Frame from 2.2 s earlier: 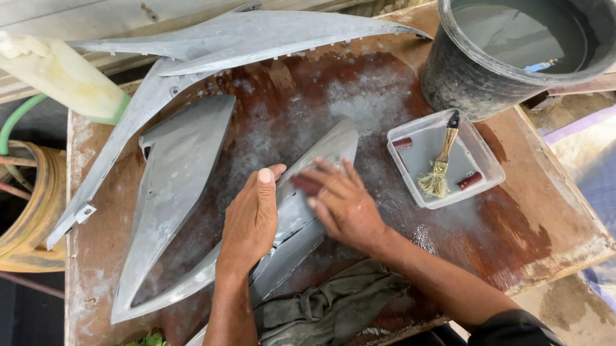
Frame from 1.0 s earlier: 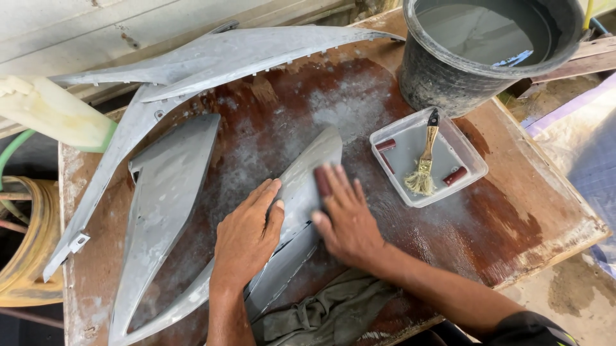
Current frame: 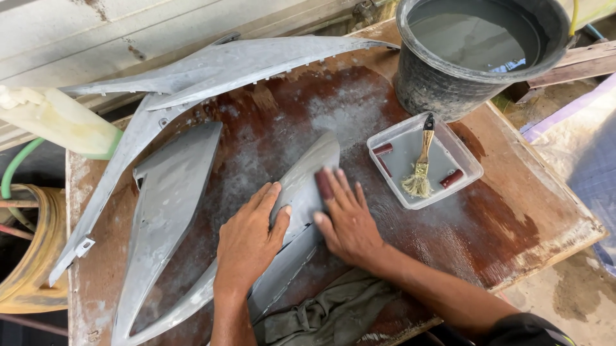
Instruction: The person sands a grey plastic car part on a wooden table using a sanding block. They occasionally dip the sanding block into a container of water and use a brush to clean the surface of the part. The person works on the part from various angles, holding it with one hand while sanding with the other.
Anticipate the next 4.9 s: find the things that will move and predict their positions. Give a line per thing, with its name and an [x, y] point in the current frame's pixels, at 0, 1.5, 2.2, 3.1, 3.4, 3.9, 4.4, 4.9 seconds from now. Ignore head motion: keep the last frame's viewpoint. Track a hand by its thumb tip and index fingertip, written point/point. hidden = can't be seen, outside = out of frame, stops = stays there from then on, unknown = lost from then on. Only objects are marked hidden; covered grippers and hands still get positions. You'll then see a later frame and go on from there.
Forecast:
folded maroon sandpaper block: [324, 185] [440, 141] hidden [366, 170] [384, 163] [412, 153] [436, 144] [357, 197]
wooden-handled paintbrush: [424, 160] [432, 155] [455, 146] [343, 176] [258, 195] [339, 101] [422, 162] [416, 169]
clear square plastic container: [424, 161] [407, 161] [417, 163] [423, 163] stops
grey V-shaped plastic fairing panel: [293, 207] [274, 231] [274, 231] [267, 240] [273, 238] [274, 227] [282, 216] [289, 209]
left hand: [287, 211]/[274, 190] [422, 181]/[409, 165] [401, 179]/[391, 158] [229, 241]/[224, 229] [273, 251]/[214, 223] [275, 246]/[236, 224] [289, 231]/[253, 201] [309, 206]/[284, 170]
right hand: [318, 213]/[321, 176] [421, 154]/[430, 150] [448, 141]/[464, 142] [346, 163]/[351, 169] [254, 180]/[254, 177] [334, 108]/[343, 102] [418, 150]/[432, 163] [359, 219]/[380, 235]

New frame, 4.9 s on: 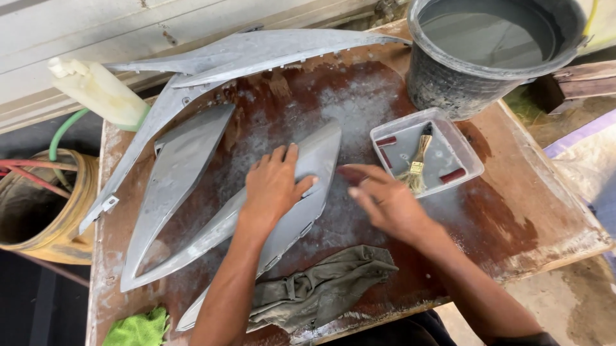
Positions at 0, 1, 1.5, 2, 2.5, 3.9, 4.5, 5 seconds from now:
folded maroon sandpaper block: [351, 174] [293, 194] [265, 211] [254, 200] [254, 192] [259, 187] [316, 152] [340, 131]
grey V-shaped plastic fairing panel: [292, 185] [272, 203] [268, 208] [267, 203] [270, 204] [274, 205] [290, 192] [294, 187]
left hand: [309, 182]/[290, 147] [232, 185]/[252, 182] [224, 183]/[249, 184] [237, 193]/[233, 176] [259, 232]/[241, 205] [263, 240]/[235, 197] [287, 206]/[265, 172] [287, 206]/[278, 171]
right hand: [351, 195]/[368, 211] [294, 215]/[284, 192] [266, 233]/[258, 210] [252, 214]/[254, 207] [253, 209]/[255, 201] [263, 205]/[254, 186] [318, 164]/[311, 169] [338, 141]/[337, 136]

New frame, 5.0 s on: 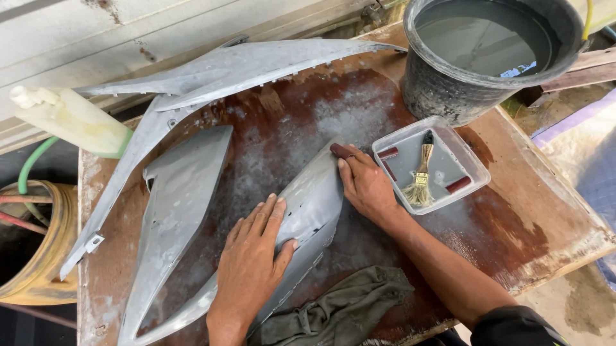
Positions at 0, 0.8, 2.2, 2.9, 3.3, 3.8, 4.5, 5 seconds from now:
folded maroon sandpaper block: [342, 152] [329, 173] [337, 204] [337, 219] [345, 216] [347, 204] [351, 175] [338, 209]
left hand: [294, 243]/[281, 204] [298, 229]/[272, 198] [289, 221]/[269, 200] stops
right hand: [341, 164]/[338, 156] [330, 189]/[333, 202] [329, 232]/[336, 194] [325, 253]/[335, 211] [328, 243]/[343, 211] [328, 229]/[342, 228] [337, 194]/[341, 200] [321, 240]/[336, 203]

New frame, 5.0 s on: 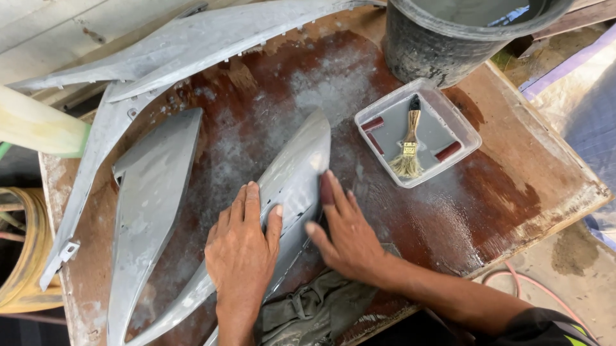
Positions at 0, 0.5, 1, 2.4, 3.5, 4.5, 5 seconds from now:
folded maroon sandpaper block: [326, 189] [293, 240] [275, 260] [264, 261] [273, 251] [275, 246] [285, 232]
grey V-shaped plastic fairing panel: [286, 197] [272, 218] [252, 239] [236, 251] [228, 261] [235, 243] [246, 229]
left hand: [277, 208]/[249, 187] [245, 220]/[244, 191] [209, 234]/[241, 203] [188, 248]/[235, 206] [147, 257]/[215, 239] [158, 238]/[220, 232] [193, 232]/[228, 223]
right hand: [311, 223]/[324, 183] [300, 258]/[283, 235] [289, 261]/[265, 256] [273, 270]/[281, 267] [280, 256]/[268, 252] [282, 248]/[271, 247] [293, 240]/[282, 237]

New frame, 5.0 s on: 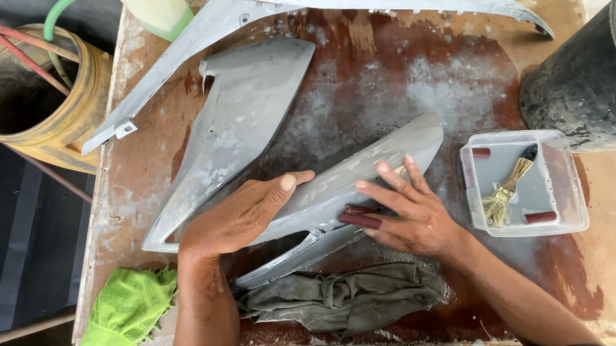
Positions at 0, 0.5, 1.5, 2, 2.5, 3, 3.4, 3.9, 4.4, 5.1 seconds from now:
folded maroon sandpaper block: [360, 218] [364, 218] [337, 229] [323, 229] [307, 229] [303, 222] [304, 221] [294, 228] [292, 230] [318, 221]
grey V-shaped plastic fairing panel: [332, 200] [343, 194] [337, 197] [331, 200] [331, 202] [330, 201] [326, 202] [320, 210] [304, 216] [325, 202]
left hand: [288, 179]/[307, 182] [290, 177]/[311, 182] [289, 179]/[307, 181] [285, 179]/[304, 183] [282, 181]/[305, 183] [280, 177]/[304, 183] [275, 180]/[302, 174] [259, 180]/[303, 162] [252, 184]/[300, 167] [262, 176]/[301, 182]
right hand: [366, 230]/[355, 222] [369, 224]/[356, 215] [339, 229]/[324, 229] [324, 229]/[317, 223] [308, 225]/[316, 230] [312, 224]/[302, 221] [306, 224]/[291, 218] [295, 231]/[283, 221] [290, 242]/[296, 252] [318, 230]/[307, 216]

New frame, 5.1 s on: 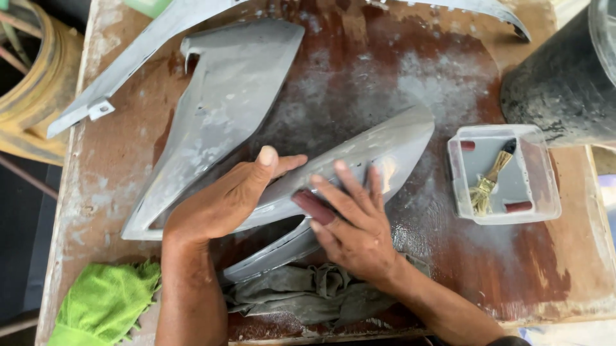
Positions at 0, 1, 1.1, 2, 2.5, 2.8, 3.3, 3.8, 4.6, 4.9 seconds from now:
folded maroon sandpaper block: [314, 207] [353, 191] [382, 176] [366, 201] [366, 201] [308, 213] [292, 215] [295, 208] [303, 202] [334, 193]
grey V-shaped plastic fairing panel: [325, 185] [339, 182] [337, 183] [332, 185] [330, 189] [331, 188] [328, 191] stops
right hand: [313, 216]/[303, 201] [351, 199]/[345, 213] [374, 190]/[373, 167] [367, 208]/[356, 201] [371, 210]/[361, 198] [317, 223]/[304, 211] [302, 219]/[290, 208] [306, 214]/[289, 199] [309, 213]/[291, 201] [344, 204]/[330, 192]

